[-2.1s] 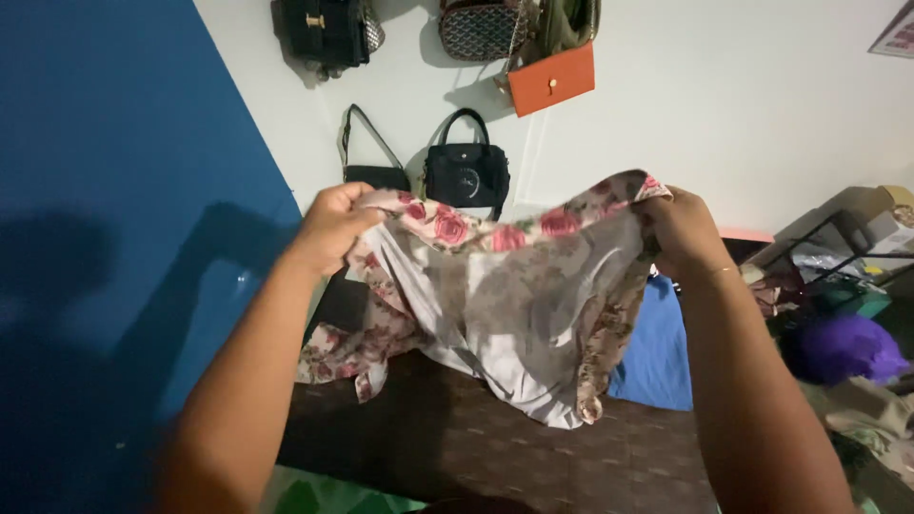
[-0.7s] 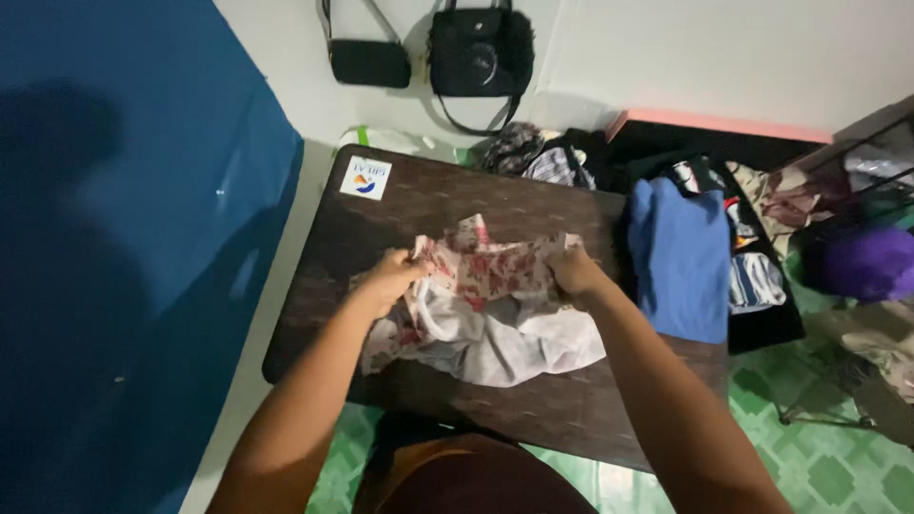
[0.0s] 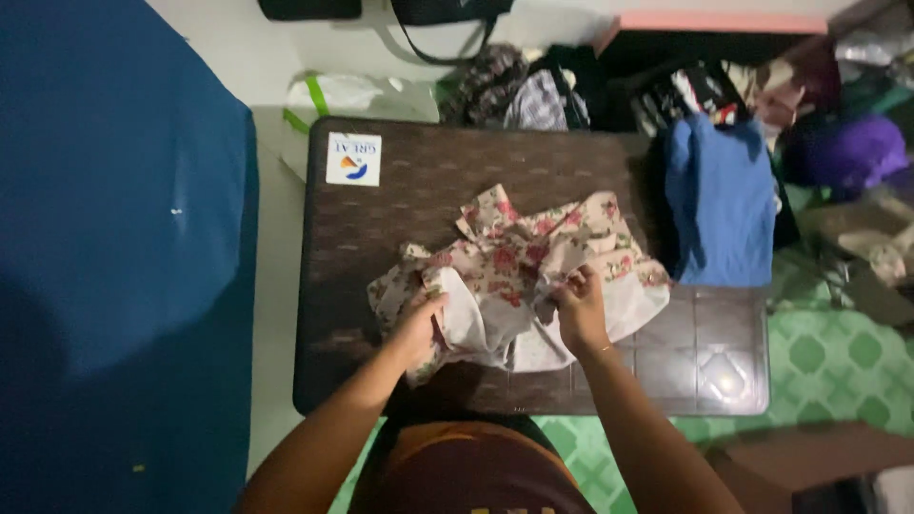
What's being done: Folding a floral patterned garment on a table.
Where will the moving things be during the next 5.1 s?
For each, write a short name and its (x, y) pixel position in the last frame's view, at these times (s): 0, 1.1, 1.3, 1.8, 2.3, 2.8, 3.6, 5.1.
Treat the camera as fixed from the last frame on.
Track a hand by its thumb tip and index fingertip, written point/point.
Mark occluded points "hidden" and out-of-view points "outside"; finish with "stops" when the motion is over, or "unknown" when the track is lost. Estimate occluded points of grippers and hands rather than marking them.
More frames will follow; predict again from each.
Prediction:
floral patterned shirt: (511, 283) (519, 282) (516, 285) (511, 286) (518, 293) (527, 300) stops
left hand: (444, 297)/(448, 287) (438, 341)/(440, 336) (465, 360)/(463, 354) (468, 361)/(468, 357) (480, 361)/(479, 352) (511, 356)/(513, 357) (523, 358)/(521, 357) (529, 361)/(530, 353)
right hand: (556, 285)/(565, 268) (546, 323)/(540, 323) (558, 325)/(553, 328) (567, 341)/(560, 323) (560, 330)/(557, 328) (554, 325)/(546, 334) (547, 355)/(545, 355) (546, 358)/(542, 355)

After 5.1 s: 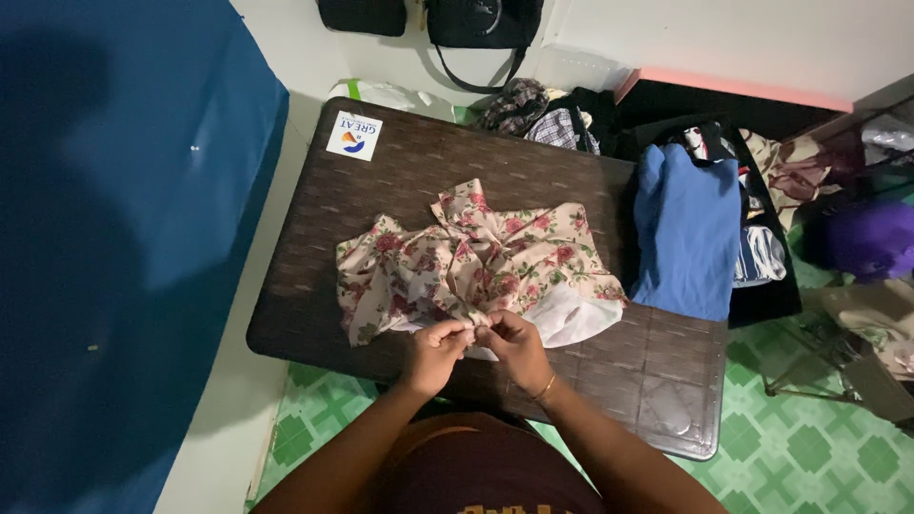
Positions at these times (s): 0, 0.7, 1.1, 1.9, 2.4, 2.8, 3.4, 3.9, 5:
left hand: (468, 335)/(471, 329) (467, 331)/(468, 329) (469, 327)/(475, 327) (473, 321)/(475, 323) (473, 320)/(468, 321) (478, 319)/(477, 318) (480, 324)/(471, 322) (476, 309)/(476, 313) (453, 313)/(454, 311)
right hand: (482, 331)/(479, 329) (475, 333)/(474, 327) (476, 328)/(483, 327) (485, 317)/(481, 320) (480, 324)/(481, 315) (489, 309)/(480, 310) (486, 315)/(483, 322) (491, 302)/(481, 312) (506, 305)/(491, 303)

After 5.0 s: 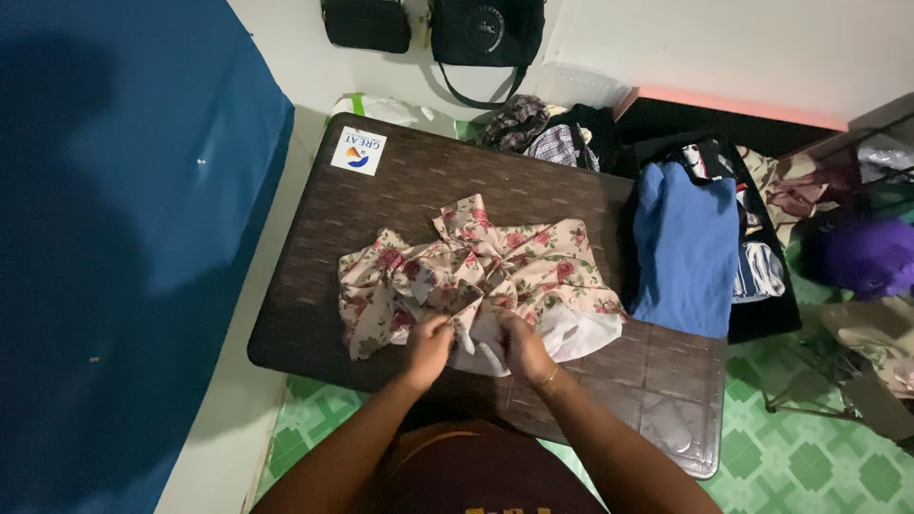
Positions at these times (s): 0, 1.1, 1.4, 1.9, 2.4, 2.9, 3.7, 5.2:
left hand: (452, 325)/(452, 323) (465, 329)/(468, 330) (467, 329)/(469, 327) (469, 333)/(471, 329) (468, 337)/(473, 335) (469, 334)/(468, 336) (472, 324)/(470, 327) (461, 342)/(462, 345)
right hand: (504, 317)/(489, 315) (492, 330)/(497, 332) (478, 335)/(476, 324) (480, 337)/(476, 334) (484, 338)/(484, 336) (477, 340)/(475, 336) (472, 341)/(480, 326) (505, 340)/(492, 326)

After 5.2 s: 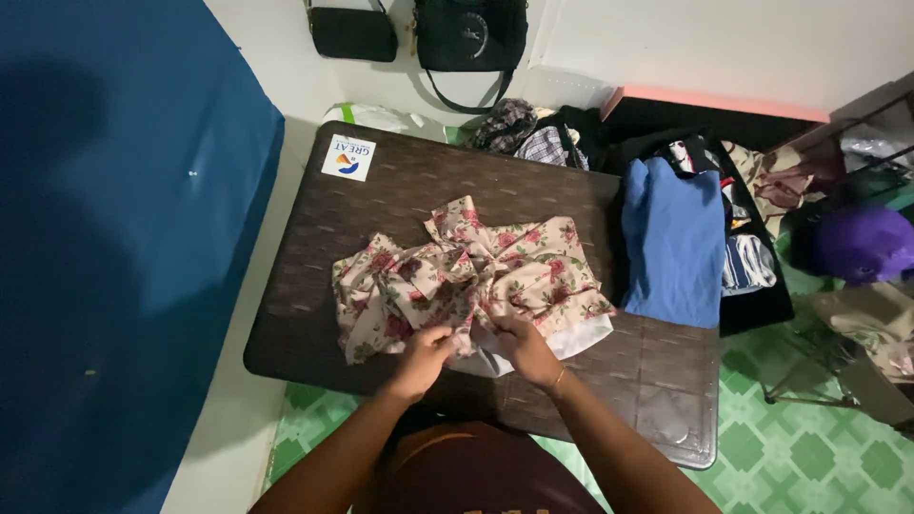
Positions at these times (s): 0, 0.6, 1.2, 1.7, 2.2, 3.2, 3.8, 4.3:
left hand: (460, 339)/(461, 342) (443, 324)/(448, 322) (429, 323)/(432, 313) (428, 323)/(424, 322) (421, 323)/(421, 324) (468, 327)/(470, 325) stops
right hand: (503, 336)/(490, 323) (486, 340)/(482, 329) (479, 332)/(479, 329) (463, 335)/(458, 325) (483, 319)/(484, 320) (484, 326)/(495, 312) (482, 331)/(490, 303) (478, 335)/(488, 308)

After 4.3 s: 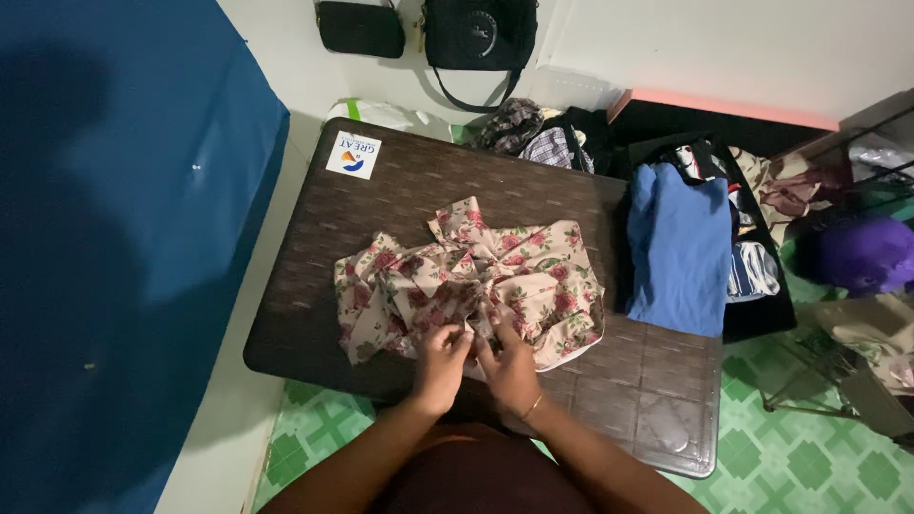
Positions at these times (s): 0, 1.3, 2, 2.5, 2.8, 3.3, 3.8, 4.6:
left hand: (469, 335)/(468, 335) (471, 330)/(473, 333) (477, 331)/(478, 332) (460, 311)/(462, 313) (460, 311)/(461, 292) (444, 318)/(448, 324) (471, 340)/(472, 342) (464, 328)/(467, 326)
right hand: (478, 340)/(489, 313) (483, 331)/(489, 318) (491, 320)/(482, 323) (493, 331)/(483, 312) (492, 319)/(490, 318) (499, 314)/(498, 319) (480, 327)/(485, 327) (479, 332)/(471, 327)

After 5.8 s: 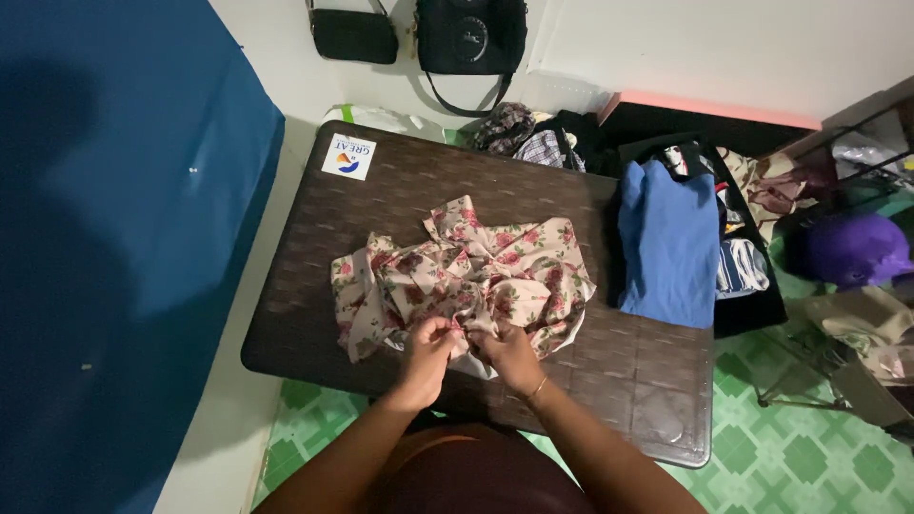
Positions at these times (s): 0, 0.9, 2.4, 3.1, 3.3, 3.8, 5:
left hand: (458, 333)/(458, 330) (458, 337)/(463, 332) (459, 328)/(462, 331) (469, 334)/(465, 333) (468, 334)/(463, 334) (449, 317)/(461, 322) (429, 333)/(430, 333)
right hand: (476, 335)/(472, 338) (474, 339)/(468, 334) (469, 342)/(484, 319) (483, 328)/(477, 332) (481, 329)/(473, 334) (479, 334)/(472, 326) (461, 360)/(455, 350)

